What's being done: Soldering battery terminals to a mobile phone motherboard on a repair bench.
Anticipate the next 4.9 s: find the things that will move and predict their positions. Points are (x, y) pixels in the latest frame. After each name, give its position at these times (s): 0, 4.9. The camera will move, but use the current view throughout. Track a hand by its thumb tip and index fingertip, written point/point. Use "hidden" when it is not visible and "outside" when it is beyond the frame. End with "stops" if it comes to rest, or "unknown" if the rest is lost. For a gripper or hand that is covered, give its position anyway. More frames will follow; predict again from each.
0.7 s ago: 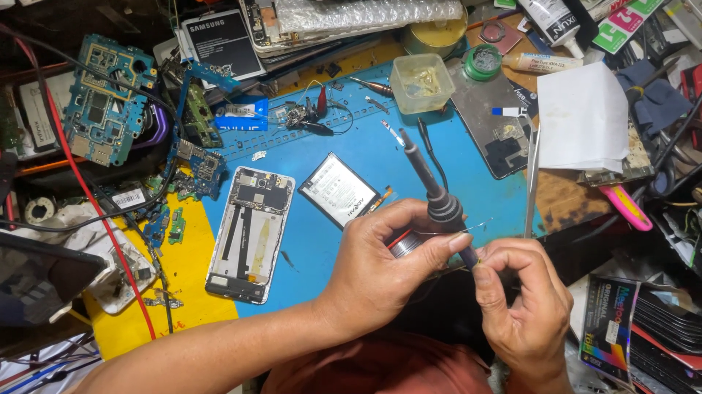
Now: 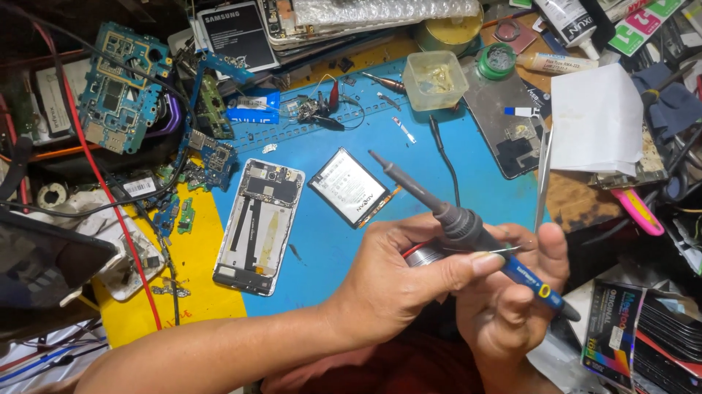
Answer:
purple spool of solder wire: (424, 255) (291, 245)
left hand: (492, 259)/(504, 243) (325, 240)/(316, 254)
right hand: (523, 295)/(548, 236) outside

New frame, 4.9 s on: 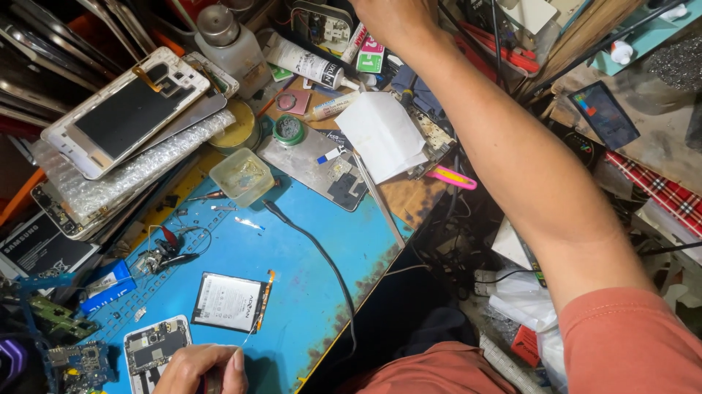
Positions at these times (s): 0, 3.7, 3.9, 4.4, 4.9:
orange and black soldering iron: hidden outside (614, 231) (436, 228) (385, 232)
right hand: (342, 4)/(362, 19) (656, 192)/(664, 182) (650, 184)/(640, 192) (469, 205)/(465, 197) (388, 227)/(409, 209)

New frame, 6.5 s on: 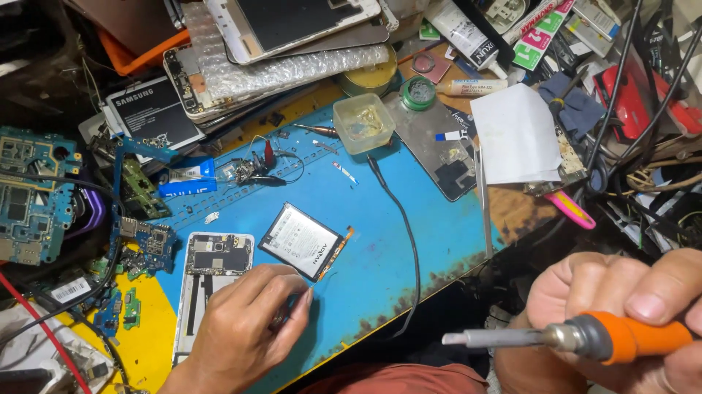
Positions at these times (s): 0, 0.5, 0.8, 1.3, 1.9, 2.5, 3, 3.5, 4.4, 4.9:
orange and black soldering iron: (662, 337) (569, 164) (504, 160) (506, 195) (512, 200) (503, 199) (502, 202) (504, 202) (501, 200) (510, 192)
left hand: (310, 295)/(301, 295) (311, 295)/(304, 294) (312, 296)/(304, 292) (303, 282)/(298, 278) (400, 162)/(387, 165) (404, 162)/(402, 159) (405, 162)/(403, 160) (405, 161)/(403, 159) (406, 159)/(405, 155) (411, 158)/(393, 165)
right hand: (688, 344)/(665, 333) (597, 164)/(617, 167) (505, 150)/(534, 158) (501, 192)/(528, 194) (510, 196)/(523, 194) (491, 190)/(503, 192) (496, 191)/(507, 194) (496, 191)/(505, 197) (499, 190)/(506, 195) (516, 183)/(528, 188)

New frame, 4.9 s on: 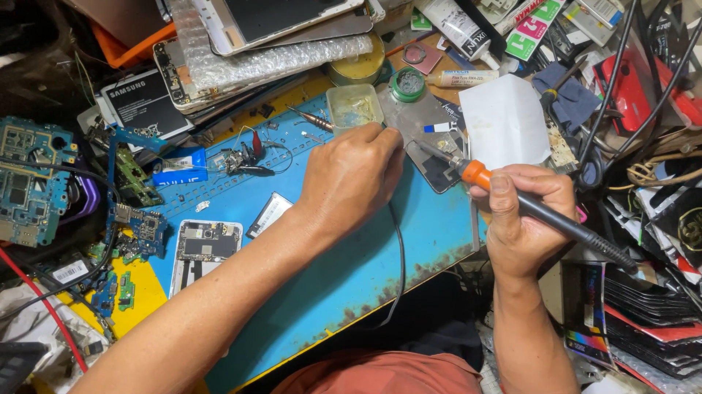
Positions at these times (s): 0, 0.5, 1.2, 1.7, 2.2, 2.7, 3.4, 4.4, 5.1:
orange and black soldering iron: (496, 185) (497, 183) (497, 186) (496, 186) (495, 186) (493, 192) (489, 196) (483, 202) (483, 199)
right hand: (501, 176)/(515, 181) (505, 175)/(518, 180) (505, 176)/(519, 183) (506, 172)/(516, 183) (505, 172)/(513, 184) (497, 180)/(513, 188) (489, 188)/(503, 189) (478, 193)/(494, 199) (480, 190)/(495, 196)

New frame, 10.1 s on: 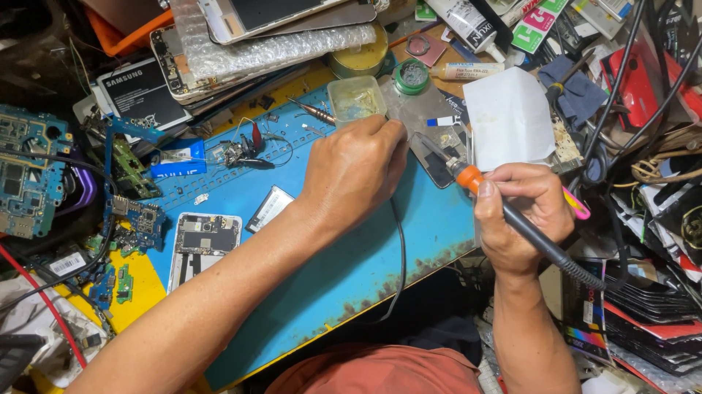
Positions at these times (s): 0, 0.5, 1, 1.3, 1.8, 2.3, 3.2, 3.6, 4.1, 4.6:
orange and black soldering iron: (488, 195) (488, 197) (490, 194) (497, 191) (493, 191) (506, 188) stops
left hand: (401, 143)/(386, 151) (395, 172)/(392, 166) (412, 204)/(414, 198) (412, 200)/(404, 198) (519, 80)/(509, 57) (622, 22)/outside (452, 66)/(451, 52) (446, 72)/(445, 61) (466, 62)/(468, 49) (573, 8)/outside
right hand: (487, 182)/(500, 190) (482, 178)/(494, 191) (487, 176)/(498, 190) (504, 175)/(516, 186) (495, 178)/(505, 186) (500, 172)/(507, 188) (502, 173)/(507, 189) stops

